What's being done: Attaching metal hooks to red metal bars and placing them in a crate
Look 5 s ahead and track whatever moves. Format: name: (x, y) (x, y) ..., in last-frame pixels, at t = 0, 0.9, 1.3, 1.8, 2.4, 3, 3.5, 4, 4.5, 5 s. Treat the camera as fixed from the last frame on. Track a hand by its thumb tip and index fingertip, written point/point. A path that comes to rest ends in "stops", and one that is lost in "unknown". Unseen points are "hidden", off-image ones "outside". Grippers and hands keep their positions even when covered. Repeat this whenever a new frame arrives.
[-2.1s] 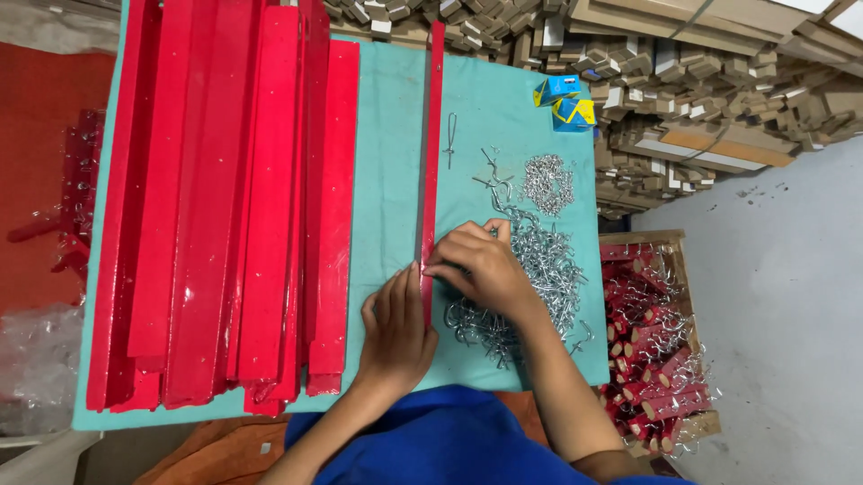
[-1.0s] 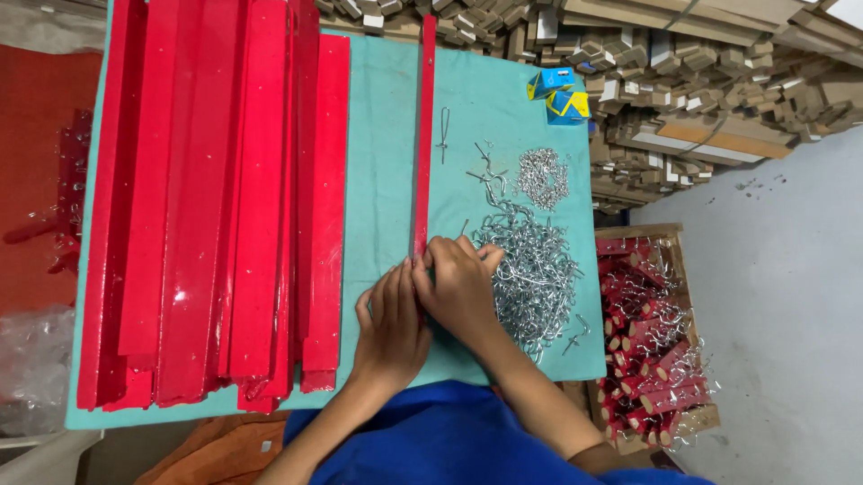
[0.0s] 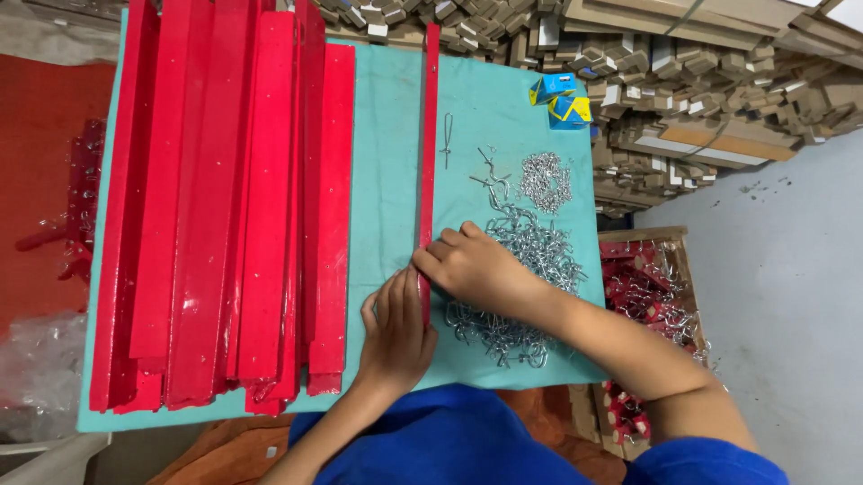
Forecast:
small screw eye: hidden (423, 259) (396, 263) stops
metal hook: hidden hidden hidden (530, 180) (440, 290) (436, 298) (436, 297) (427, 297) hidden hidden
right hand: (434, 265)/(429, 261) (421, 262)/(439, 277) (504, 189)/(507, 176) (534, 199)/(510, 177) (448, 296)/(446, 293) (436, 307)/(437, 302) (439, 304)/(439, 301) (432, 304)/(435, 303) (429, 306)/(428, 308) (422, 304)/(425, 303)

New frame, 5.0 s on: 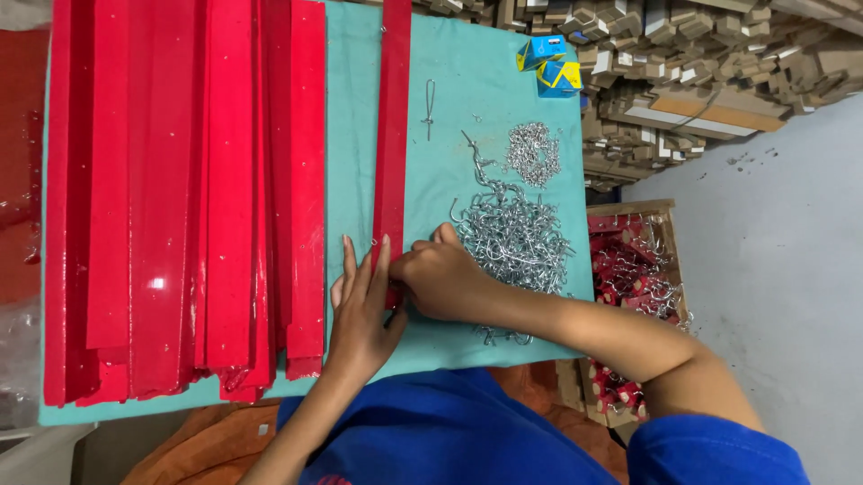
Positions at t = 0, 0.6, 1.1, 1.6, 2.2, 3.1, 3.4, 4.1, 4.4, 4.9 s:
red bar: (391, 145) (392, 146) (394, 152) (391, 155) (391, 155) (391, 159) (393, 160) (396, 177) stops
metal hook: hidden hidden (470, 164) (424, 215) (417, 219) (411, 222) (408, 223) (402, 246) stops
metal hook: hidden hidden hidden hidden hidden hidden hidden (474, 168) (472, 153) (424, 152)
left hand: (401, 312)/(385, 239) (407, 305)/(388, 241) (417, 306)/(375, 227) (404, 304)/(371, 233) (400, 305)/(372, 232) (403, 308)/(373, 237) (405, 308)/(366, 232) (408, 320)/(374, 246) (403, 320)/(372, 241) (401, 316)/(375, 237)
right hand: (404, 285)/(407, 284) (444, 184)/(443, 167) (468, 174)/(471, 170) (425, 220)/(423, 216) (418, 222)/(418, 222) (391, 224)/(387, 222) (403, 238)/(401, 204) (478, 171)/(477, 169) (485, 146)/(479, 154) (413, 156)/(422, 145)

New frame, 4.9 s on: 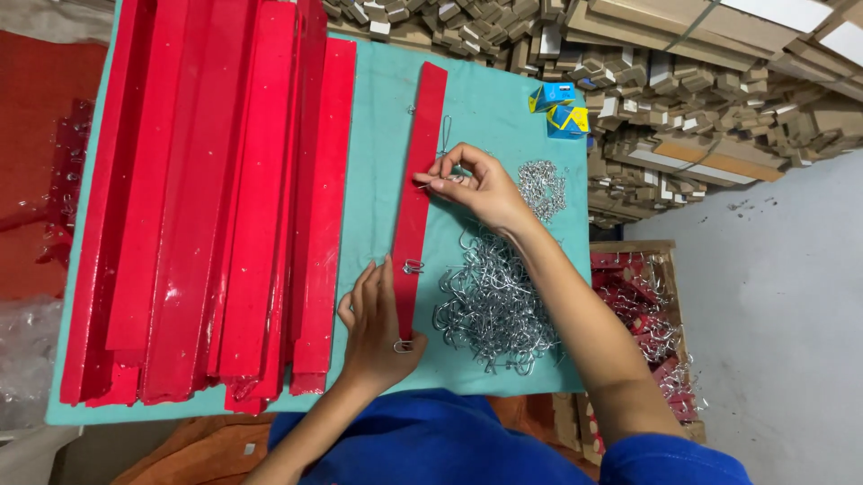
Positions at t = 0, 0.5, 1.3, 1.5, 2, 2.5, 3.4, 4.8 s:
metal hook: (440, 181) (441, 194) (431, 195) (425, 187) (430, 189) (425, 200) stops
right hand: (429, 184)/(439, 174) (431, 199)/(434, 191) (423, 200)/(422, 195) (417, 199)/(414, 183) (407, 207)/(422, 184) (456, 242)/(452, 227) (447, 141)/(447, 132) (433, 135)/(450, 140)

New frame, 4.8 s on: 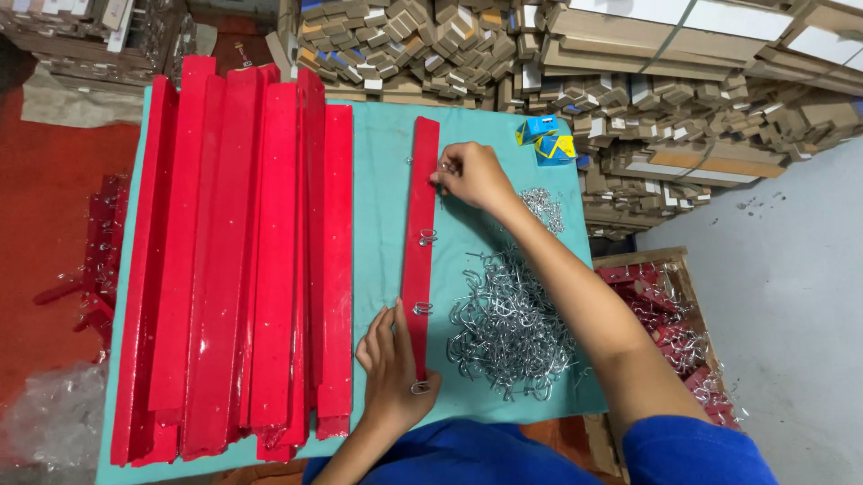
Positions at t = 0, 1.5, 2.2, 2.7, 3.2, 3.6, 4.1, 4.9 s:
metal hook: hidden (489, 229) (445, 139) (443, 128) stops
right hand: (431, 177)/(446, 180) (487, 233)/(487, 230) (446, 140)/(444, 137) (448, 127)/(441, 128) (445, 113)/(434, 113) (440, 124)/(434, 115) (438, 128)/(445, 126) (439, 127)/(445, 143)

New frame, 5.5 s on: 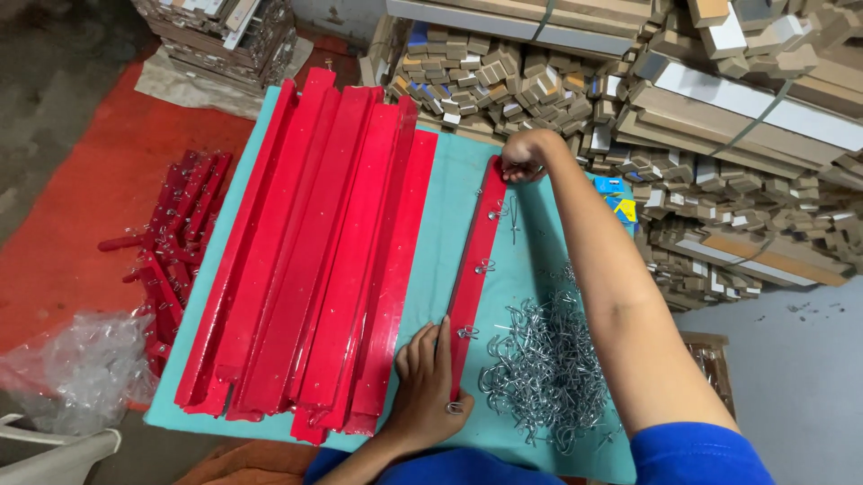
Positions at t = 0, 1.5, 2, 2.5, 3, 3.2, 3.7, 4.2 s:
red bar: (473, 278) (508, 266) (674, 368) (705, 426) (786, 475) (748, 458) (739, 449) (744, 462)
metal hook: (454, 408) (448, 413) (504, 404) (559, 433) (687, 469) (675, 448) stops
metal hook: (468, 333) (484, 347) (601, 392) (657, 437) hidden hidden hidden hidden
metal hook: (484, 267) (521, 276) (699, 385) (728, 443) hidden hidden hidden hidden
metal hook: (498, 212) (552, 203) (783, 374) (770, 443) hidden hidden hidden hidden
metal hook: (510, 171) (597, 140) outside (825, 451) hidden hidden hidden hidden
left hand: (459, 394)/(449, 322) (484, 406)/(461, 330) (545, 433)/(545, 357) (657, 470)/(674, 412) outside/(778, 462) (734, 481)/(733, 446) (711, 458)/(723, 442) (720, 449)/(730, 439)
right hand: (504, 167)/(506, 178) (560, 198)/(557, 193) (784, 387)/(768, 361) (750, 445)/(720, 427) (805, 464)/(790, 467) (747, 455)/(752, 458) (729, 462)/(748, 449) (736, 459)/(743, 467)

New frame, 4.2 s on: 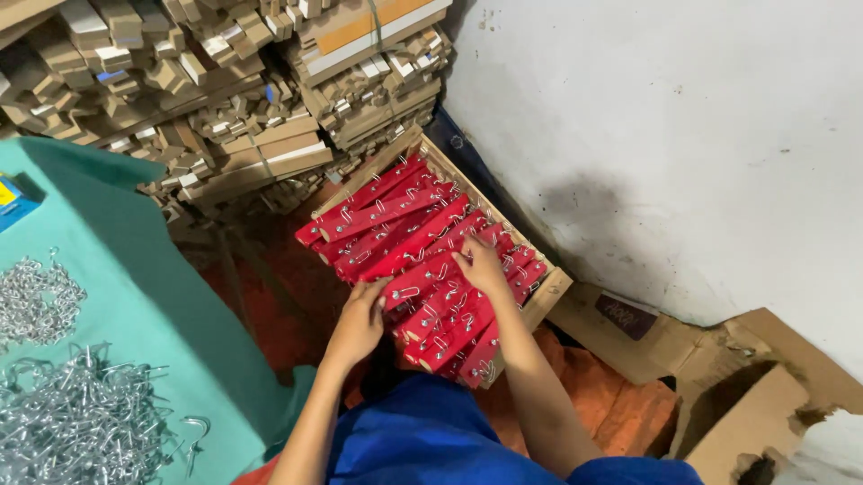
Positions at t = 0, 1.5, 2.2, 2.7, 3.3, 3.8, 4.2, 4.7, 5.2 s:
left hand: (382, 300)/(391, 278) outside/(174, 456) outside outside outside outside outside outside outside
right hand: (452, 257)/(462, 257) (235, 335)/(225, 325) outside outside outside outside outside outside outside

